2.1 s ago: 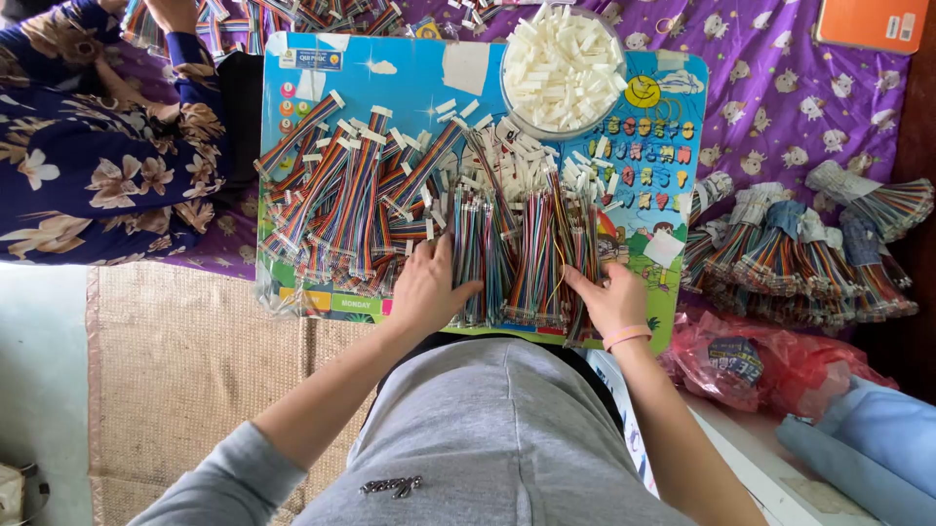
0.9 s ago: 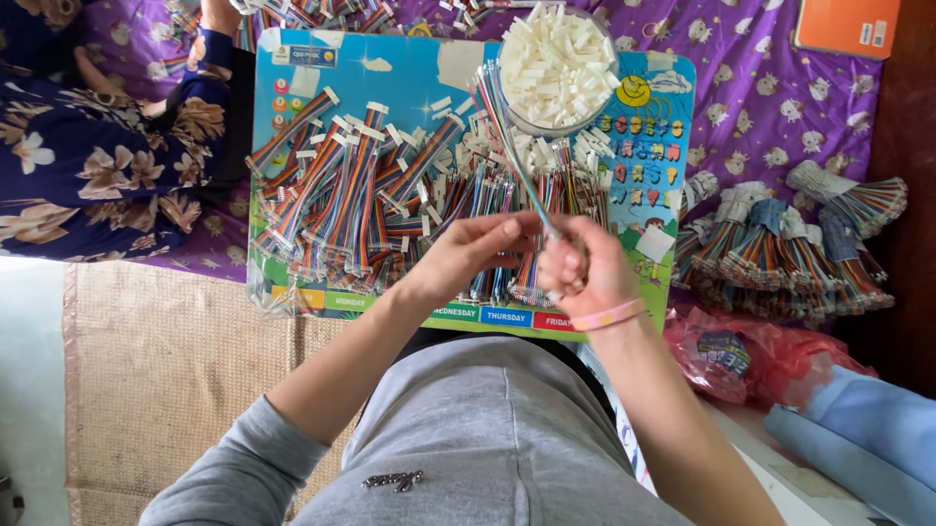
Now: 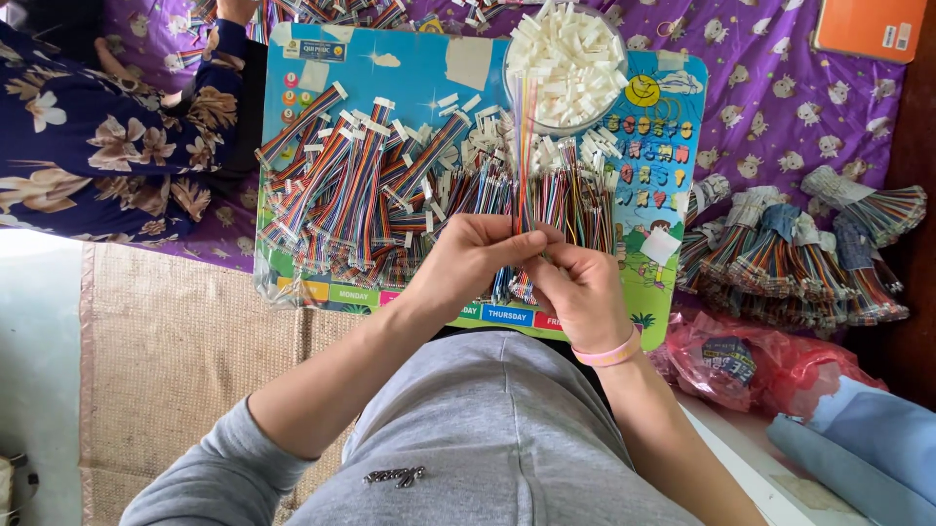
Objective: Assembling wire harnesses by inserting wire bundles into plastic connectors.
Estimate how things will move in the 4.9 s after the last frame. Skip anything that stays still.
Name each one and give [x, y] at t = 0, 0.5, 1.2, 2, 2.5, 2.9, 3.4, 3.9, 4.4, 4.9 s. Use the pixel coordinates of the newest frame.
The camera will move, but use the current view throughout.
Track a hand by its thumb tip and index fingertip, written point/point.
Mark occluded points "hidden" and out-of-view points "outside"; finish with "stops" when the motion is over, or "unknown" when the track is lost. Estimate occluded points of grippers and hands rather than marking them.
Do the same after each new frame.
rainbow wire bundle: [524, 175] [495, 190] [505, 263] [501, 292] [499, 289] [496, 264] [475, 267] [478, 289] [476, 288] [468, 290]
handful of white plastic connectors: hidden hidden hidden hidden hidden hidden [552, 258] [548, 259] [543, 266] [550, 285]
left hand: [536, 239]/[543, 253] [508, 187]/[521, 195] [545, 221]/[537, 239] [546, 261]/[545, 266] [541, 256]/[546, 263] [528, 246]/[535, 244] [517, 237]/[525, 240] [520, 265]/[526, 270] [515, 266]/[519, 272] [517, 274]/[519, 279]
right hand: [529, 262]/[529, 291] [520, 274]/[523, 299] [563, 237]/[551, 266] [536, 225]/[530, 229] [549, 220]/[540, 225] [545, 213]/[552, 259] [564, 225]/[550, 213] [553, 230]/[533, 218] [536, 225]/[513, 231] [534, 263]/[522, 255]

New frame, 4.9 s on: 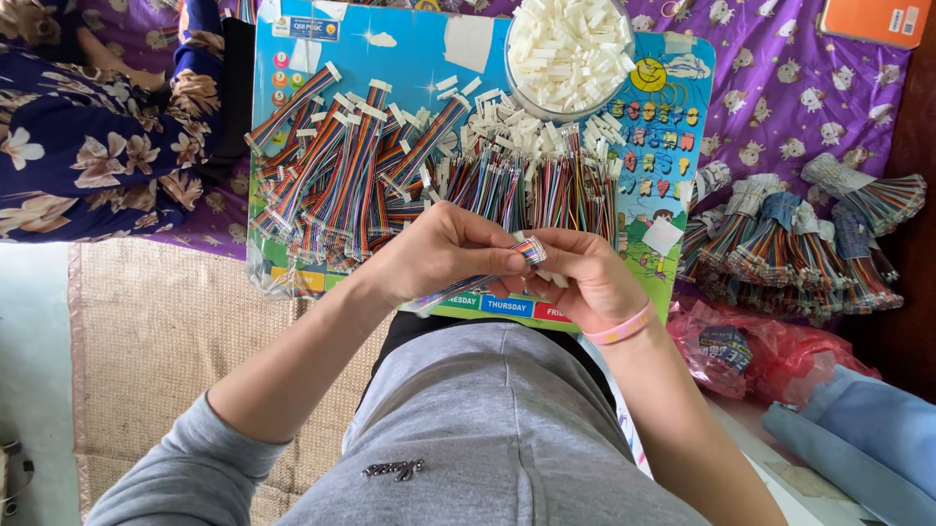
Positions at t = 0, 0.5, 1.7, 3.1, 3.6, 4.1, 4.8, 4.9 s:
rainbow wire bundle: [471, 281] [456, 275] [444, 272] [443, 280] [444, 284] [452, 263] [372, 166] [375, 156]
handful of white plastic connectors: [554, 275] [572, 279] [575, 289] [576, 277] [577, 278] [593, 268] [613, 256] [616, 256]
white plastic connector: [521, 238] [539, 255] [537, 261] [531, 269] [532, 273] [531, 250] [424, 130] [425, 114]
left hand: [524, 265]/[526, 271] [517, 275]/[522, 273] [512, 277]/[518, 278] [504, 274]/[514, 283] [500, 277]/[512, 297] [516, 263]/[501, 283] [426, 172]/[421, 111] [460, 212]/[465, 210]
right hand: [538, 253]/[526, 245] [552, 258]/[538, 244] [545, 264]/[535, 251] [536, 272]/[534, 260] [536, 276]/[534, 265] [533, 256]/[533, 249] [619, 195]/[586, 214] [612, 196]/[584, 211]

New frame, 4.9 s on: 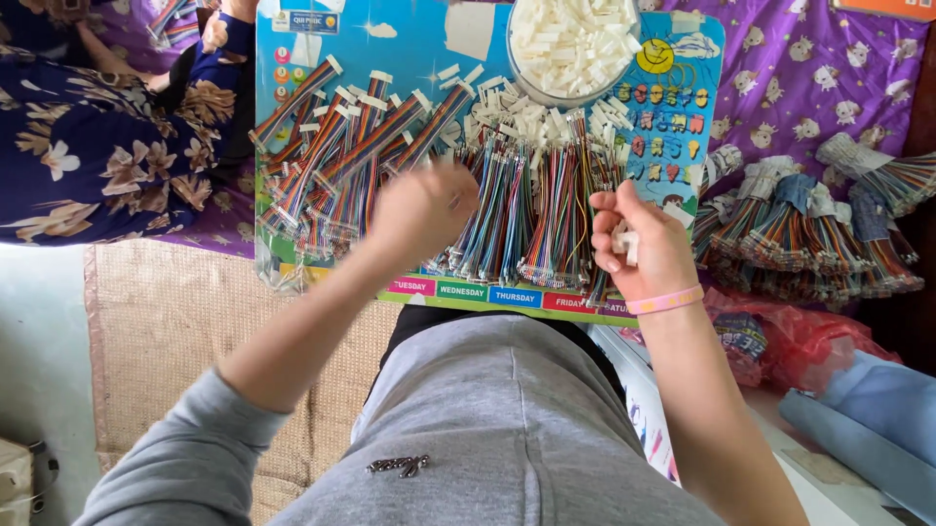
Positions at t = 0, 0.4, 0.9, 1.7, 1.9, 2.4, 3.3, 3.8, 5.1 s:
rainbow wire bundle: hidden hidden [557, 208] [550, 170] [538, 176] [508, 221] [497, 290] [496, 274] [470, 292]
handful of white plastic connectors: [626, 244] hidden hidden hidden hidden hidden hidden hidden [570, 283]
left hand: [467, 204]/[472, 202] [533, 246]/[525, 246] [548, 239]/[546, 245] [558, 249]/[561, 271] [558, 232]/[564, 248] [509, 139]/[528, 145] [555, 253]/[556, 269] [549, 245]/[552, 249] [526, 282]/[530, 289]
right hand: [621, 183]/[593, 200] [558, 261]/[568, 271] [563, 265]/[550, 278] [550, 260]/[545, 264] [543, 270]/[545, 273] [530, 304]/[529, 306] [564, 216]/[552, 220] [577, 207]/[555, 231] [554, 258]/[517, 243]

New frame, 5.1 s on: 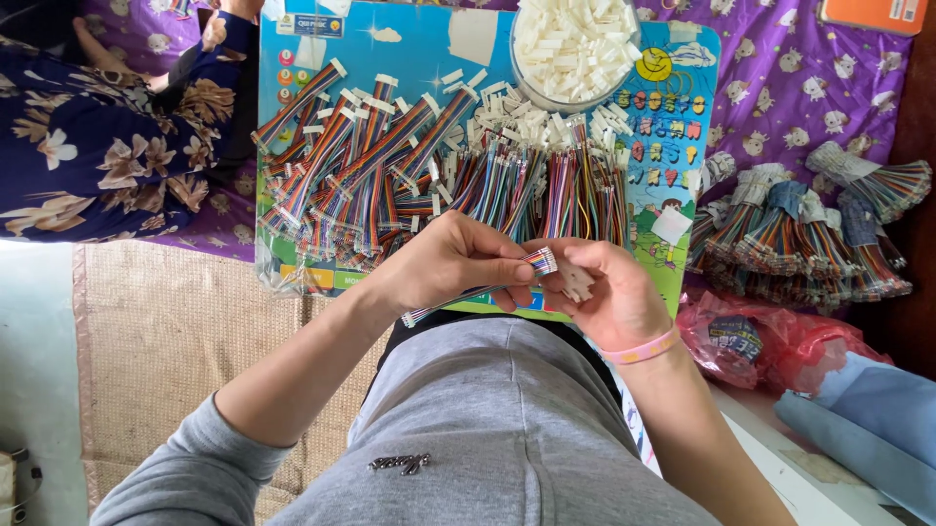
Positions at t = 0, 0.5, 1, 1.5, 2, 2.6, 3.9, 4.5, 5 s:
rainbow wire bundle: [475, 289] [484, 285] [471, 283] [463, 288] [459, 291] [457, 286] [452, 272] [463, 263] [463, 260]
handful of white plastic connectors: [573, 281] [567, 295] [568, 290] [588, 295] [593, 300] [592, 282] [586, 273] [590, 263] [589, 265]
white plastic connector: hidden hidden [563, 257] [546, 270] [546, 274] [542, 272] [536, 269] [547, 250] [545, 256]
left hand: [531, 279]/[536, 286] [540, 290]/[550, 291] [527, 288]/[543, 288] [527, 289]/[534, 294] [525, 297]/[531, 296] [516, 287]/[524, 289] [510, 270]/[515, 293] [538, 255]/[521, 279] [528, 268]/[509, 277]
right hand: [558, 256]/[521, 241] [544, 255]/[539, 267] [541, 266]/[518, 248] [556, 278]/[543, 258] [559, 283]/[544, 261] [550, 282]/[543, 263] [532, 273]/[536, 263] [544, 258]/[546, 249] [548, 264]/[548, 252]

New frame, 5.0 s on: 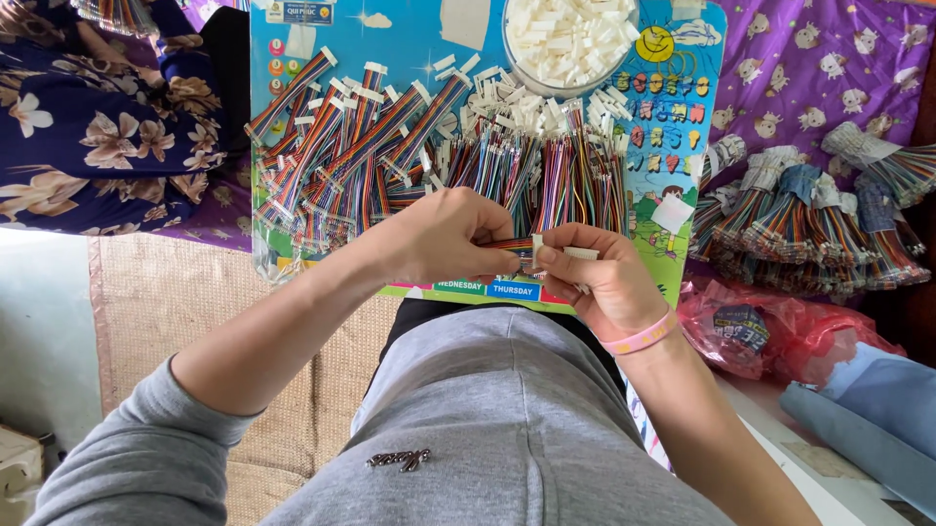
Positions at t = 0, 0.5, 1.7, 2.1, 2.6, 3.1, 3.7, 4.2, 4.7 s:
rainbow wire bundle: [453, 251] [446, 251] [435, 248] [441, 229] [446, 226] [443, 223] [306, 114] stops
handful of white plastic connectors: [579, 256] [574, 256] [559, 260] [563, 277] [563, 276] [561, 276] hidden hidden hidden
white plastic connector: [537, 247] [527, 241] [518, 237] [528, 232] [532, 231] [530, 232] [338, 141] stops
left hand: [514, 260]/[495, 270] [515, 261]/[510, 275] [503, 246]/[493, 257] [490, 230]/[502, 233] [501, 233]/[510, 234] [510, 236]/[518, 237] [548, 256]/[521, 236] [539, 216]/[524, 231] [554, 208]/[542, 237]
right hand: [537, 255]/[538, 243] [528, 250]/[531, 241] [519, 244]/[519, 235] [534, 236]/[526, 227] [536, 234]/[531, 226] [536, 239]/[532, 234] [578, 235]/[568, 234] [571, 245]/[565, 250] [559, 247]/[556, 280]

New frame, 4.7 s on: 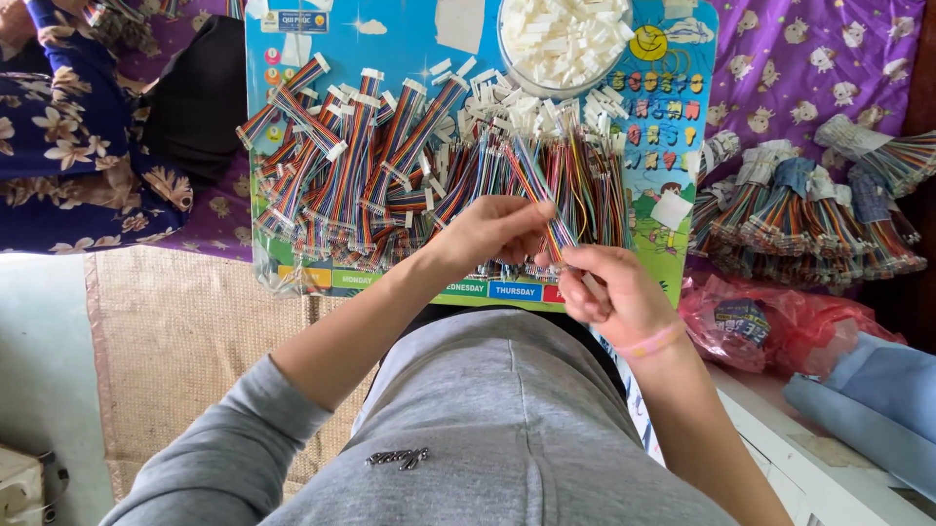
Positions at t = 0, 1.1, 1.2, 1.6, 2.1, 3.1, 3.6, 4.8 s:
rainbow wire bundle: [543, 202] [509, 200] [518, 213] [514, 269] [512, 272] [507, 265] [493, 252] [475, 287]
left hand: [557, 209]/[546, 238] [498, 120]/[518, 124] [517, 131]/[535, 132] [563, 234]/[565, 238] [560, 227]/[564, 232] [550, 223]/[554, 231] [539, 202]/[546, 214] [530, 280]/[533, 287]
right hand: [563, 248]/[562, 281] [527, 286]/[548, 323] [534, 295]/[552, 328] [592, 186]/[557, 195] [566, 187]/[551, 196] [584, 189]/[563, 226] [577, 182]/[551, 176] [535, 256]/[520, 223]

